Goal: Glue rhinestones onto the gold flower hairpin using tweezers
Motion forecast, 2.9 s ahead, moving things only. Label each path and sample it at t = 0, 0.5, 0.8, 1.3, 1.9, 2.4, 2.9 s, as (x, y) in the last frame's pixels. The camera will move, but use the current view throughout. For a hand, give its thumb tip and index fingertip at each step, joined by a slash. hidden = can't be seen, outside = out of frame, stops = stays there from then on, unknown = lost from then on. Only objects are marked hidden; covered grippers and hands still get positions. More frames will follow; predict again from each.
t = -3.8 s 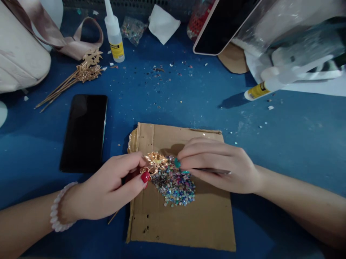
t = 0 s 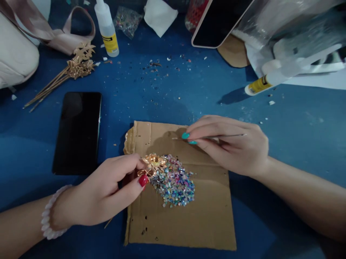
gold flower hairpin: (149, 167) (146, 167) (142, 165) (139, 156) (132, 145) (142, 158) (137, 152)
metal tweezers: (211, 137) (210, 114) (207, 125) (187, 107) (196, 102) (195, 157) (198, 143)
cardboard sheet with rhinestones: (180, 187) (180, 187) (180, 187) (180, 186) (174, 171) (176, 165) (176, 165)
left hand: (143, 175)/(141, 190) (142, 175)/(138, 189) (140, 173)/(137, 190) (135, 164)/(136, 178) (130, 156)/(130, 170) (136, 169)/(140, 183) (134, 163)/(136, 177)
right hand: (194, 134)/(187, 144) (198, 120)/(193, 123) (197, 129)/(191, 132) (184, 109)/(179, 115) (191, 106)/(186, 111) (180, 164)/(183, 166) (187, 148)/(187, 151)

